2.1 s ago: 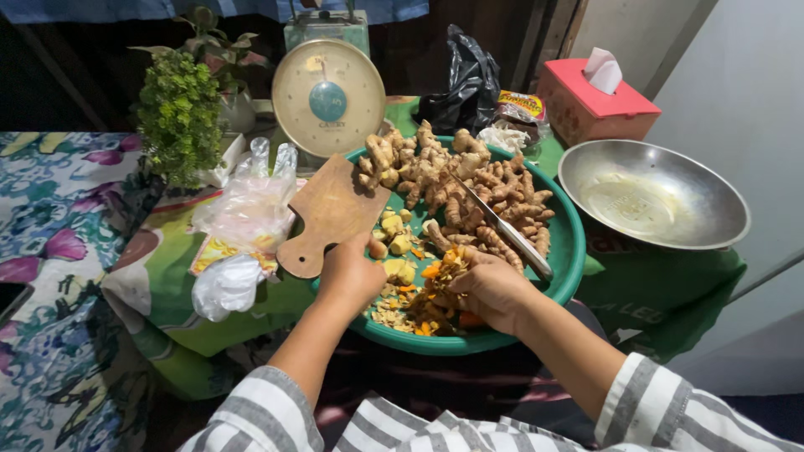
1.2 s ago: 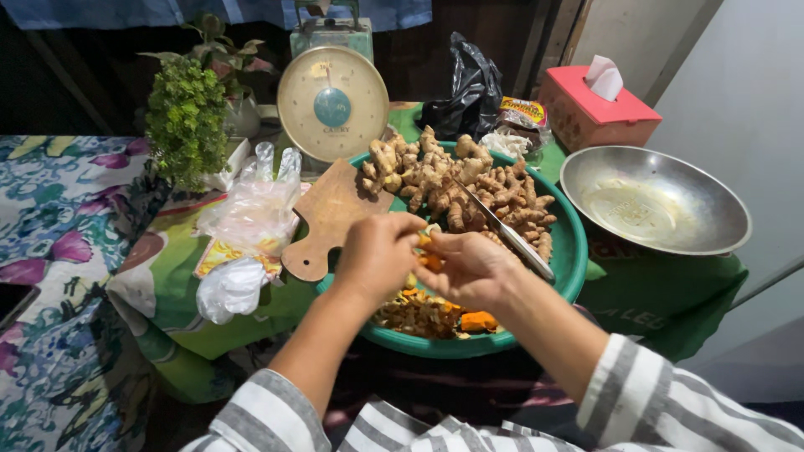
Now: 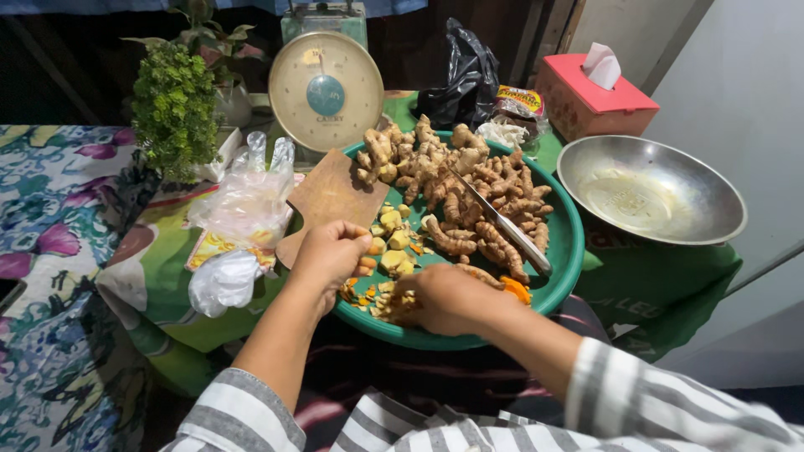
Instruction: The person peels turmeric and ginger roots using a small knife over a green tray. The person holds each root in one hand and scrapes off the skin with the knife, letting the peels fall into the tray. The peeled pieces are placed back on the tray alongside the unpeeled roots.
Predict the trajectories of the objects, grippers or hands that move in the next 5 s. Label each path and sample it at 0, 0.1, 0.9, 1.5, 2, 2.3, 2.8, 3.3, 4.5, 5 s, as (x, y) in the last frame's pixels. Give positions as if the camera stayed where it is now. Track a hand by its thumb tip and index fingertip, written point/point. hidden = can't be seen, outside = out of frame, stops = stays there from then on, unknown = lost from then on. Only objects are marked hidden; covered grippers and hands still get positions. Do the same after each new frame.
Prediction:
wooden cutting board: (335, 203) (335, 203) (335, 203) (335, 203) (335, 203) (335, 203) (335, 203) (335, 203) (346, 209) (305, 179)
small turmeric piece: (367, 264) (364, 267) hidden hidden hidden hidden (402, 256) (368, 258) hidden hidden
pile of turmeric and ginger peels: (393, 303) (386, 302) (387, 300) (361, 295) (419, 307) (426, 303) (433, 289) (411, 304) (410, 310) (381, 298)
left hand: (369, 237)/(371, 239) (369, 240)/(367, 240) (332, 222)/(333, 222) (342, 233)/(340, 232) (390, 271)/(390, 271) (396, 265)/(396, 265) (422, 263)/(411, 257) (369, 246)/(365, 243) (297, 195)/(300, 223) (281, 206)/(262, 218)
right hand: (403, 321)/(403, 300) (388, 309)/(381, 295) (397, 303)/(379, 299) (350, 295)/(330, 279) (435, 323)/(402, 292) (427, 292)/(417, 277) (430, 264)/(418, 247) (443, 310)/(426, 285) (396, 272)/(391, 257) (392, 290)/(381, 284)

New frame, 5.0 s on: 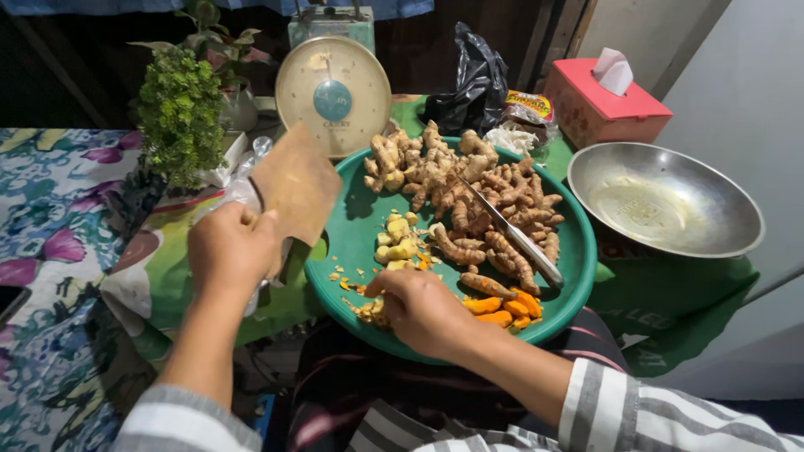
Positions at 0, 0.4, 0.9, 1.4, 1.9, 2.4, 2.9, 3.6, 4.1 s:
wooden cutting board: (295, 191) (263, 210) (312, 224) (310, 226) (299, 219) (306, 220) (304, 222) (313, 230) (313, 230)
pile of turmeric and ginger peels: (374, 311) (370, 314) (378, 310) (420, 327) stops
bunch of peeled ginger pieces: (398, 241) (398, 241) (398, 241) (387, 238) (348, 233) (358, 216) (367, 221) (374, 223) (374, 223)
left hand: (273, 216)/(253, 228) (257, 249)/(242, 269) (312, 266)/(302, 286) (312, 269)/(300, 283) (303, 267)/(287, 273) (317, 270)/(291, 267) (307, 270)/(283, 269) (390, 277)/(388, 260) (388, 281)/(379, 259)
right hand: (386, 302)/(375, 296) (381, 310)/(381, 304) (396, 305)/(397, 298) (384, 279)/(377, 236) (354, 250)/(354, 228) (367, 251)/(364, 243) (396, 212)/(388, 207) (470, 288)/(471, 279) (442, 307)/(433, 298)

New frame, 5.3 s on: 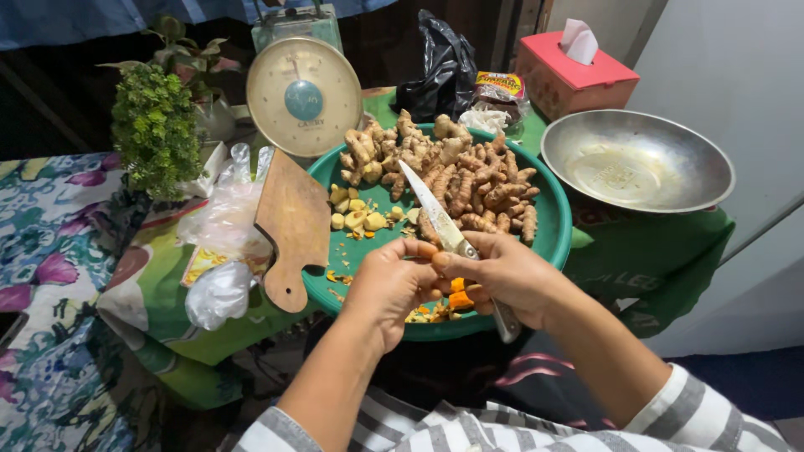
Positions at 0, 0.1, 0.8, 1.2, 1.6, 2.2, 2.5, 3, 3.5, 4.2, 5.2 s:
small steel knife: (457, 244) (462, 246) (490, 226) (481, 324) (440, 277) (447, 276) (461, 280) (468, 323) (470, 320) (448, 275) (429, 253)
small turmeric piece: (433, 256) (438, 256) (423, 250) (416, 243) (411, 250) (414, 249) (414, 250) (407, 239) (412, 240) (419, 241) (406, 237)
left hand: (439, 267)/(436, 252) (441, 273)/(438, 255) (414, 251)/(416, 243) (403, 252)/(407, 237) (403, 258)/(402, 247) (406, 257)/(413, 250) (404, 258)/(406, 249) (397, 250)/(401, 240) (407, 250)/(408, 242) (408, 245)/(412, 240) (402, 243)/(403, 235)
right hand: (447, 256)/(446, 259) (444, 260)/(442, 261) (483, 218)/(469, 225) (433, 268)/(417, 235) (428, 266)/(411, 252) (437, 258)/(425, 254) (450, 241)/(431, 248) (432, 271)/(417, 238) (426, 263)/(414, 247) (433, 252)/(419, 240) (424, 259)/(411, 237)

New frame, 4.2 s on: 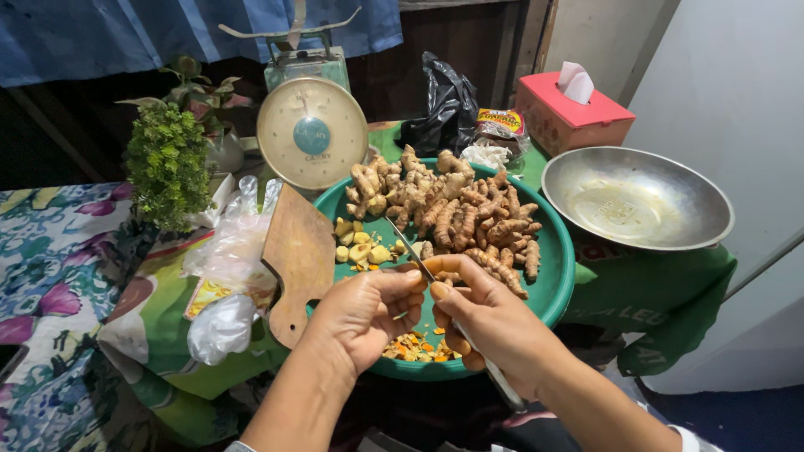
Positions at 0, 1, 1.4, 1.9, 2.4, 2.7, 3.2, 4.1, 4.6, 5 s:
small steel knife: (450, 308) (431, 286) (445, 301) (462, 313) (432, 301) (432, 299) (453, 312) (430, 296) (516, 289) (546, 290)
small turmeric piece: (421, 272) (409, 268) (414, 271) (409, 271) (404, 269) (404, 273) (417, 280) (412, 279) (435, 298) hidden
left hand: (410, 276)/(414, 272) (404, 275)/(405, 267) (407, 279)/(409, 273) (394, 270)/(393, 266) (393, 275)/(394, 265) (398, 280)/(405, 271) (408, 281)/(413, 274) (403, 288)/(408, 277) (443, 310)/(440, 298) (470, 289)/(479, 280)
right hand: (436, 285)/(422, 272) (427, 292)/(413, 270) (437, 293)/(418, 276) (451, 284)/(430, 278) (424, 307)/(410, 268) (424, 298)/(410, 272) (437, 289)/(423, 274) (426, 298)/(414, 281) (506, 260)/(494, 271) (529, 261)/(520, 295)

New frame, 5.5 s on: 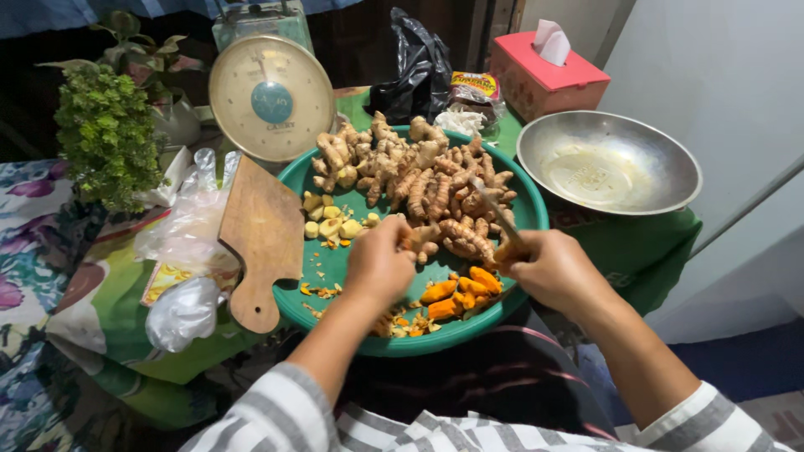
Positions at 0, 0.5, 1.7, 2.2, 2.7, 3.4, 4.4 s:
small steel knife: (518, 242) (494, 250) (455, 262) (459, 283) (417, 284) (411, 282) (420, 287)
long turmeric root: (418, 236) (382, 256) (390, 249) (388, 258) (377, 256) (381, 266) (386, 262)
left hand: (411, 254)/(406, 242) (385, 278)/(379, 265) (390, 269)/(397, 246) (375, 254)/(365, 246) (374, 253)/(370, 245) (381, 260)/(386, 251) (377, 261)/(380, 248)
right hand: (506, 265)/(500, 258) (491, 269)/(480, 259) (442, 245)/(431, 262) (446, 258)/(427, 252) (417, 295)/(402, 252) (407, 297)/(399, 253) (412, 276)/(398, 272)

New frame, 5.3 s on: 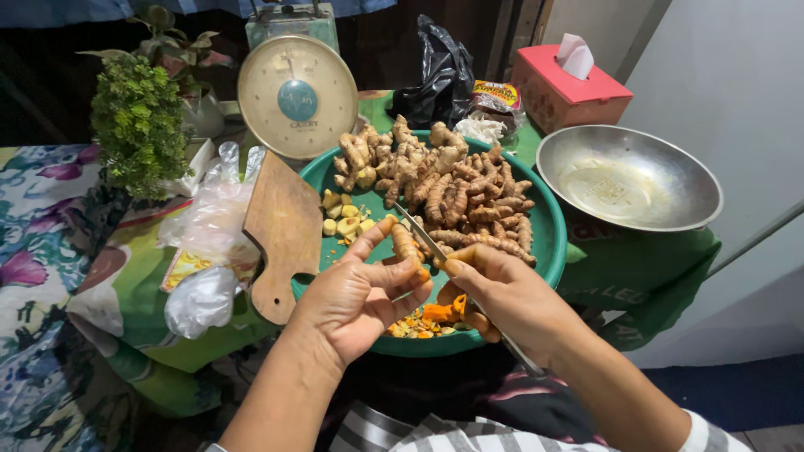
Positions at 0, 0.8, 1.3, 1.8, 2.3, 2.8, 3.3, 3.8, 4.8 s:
small steel knife: (464, 282) (459, 292) (460, 291) (459, 291) (452, 278) (458, 283) (457, 285) (444, 260) (430, 270)
long turmeric root: (407, 249) (406, 240) (410, 243) (411, 247) (419, 253) (416, 256) (413, 258) (376, 255) (394, 262)
left hand: (406, 265)/(394, 226) (400, 249)/(404, 222) (404, 243)/(405, 224) (404, 247)/(407, 225) (411, 242)/(413, 236) (410, 243)/(414, 235) (408, 250)/(414, 238) (365, 252)/(372, 235) (382, 250)/(386, 240)
right hand: (453, 263)/(442, 276) (460, 278)/(427, 245) (459, 282)/(431, 259) (452, 277)/(427, 245) (446, 275)/(427, 252) (446, 271)/(426, 252) (448, 272)/(427, 244) (416, 235)/(404, 226) (426, 268)/(409, 238)

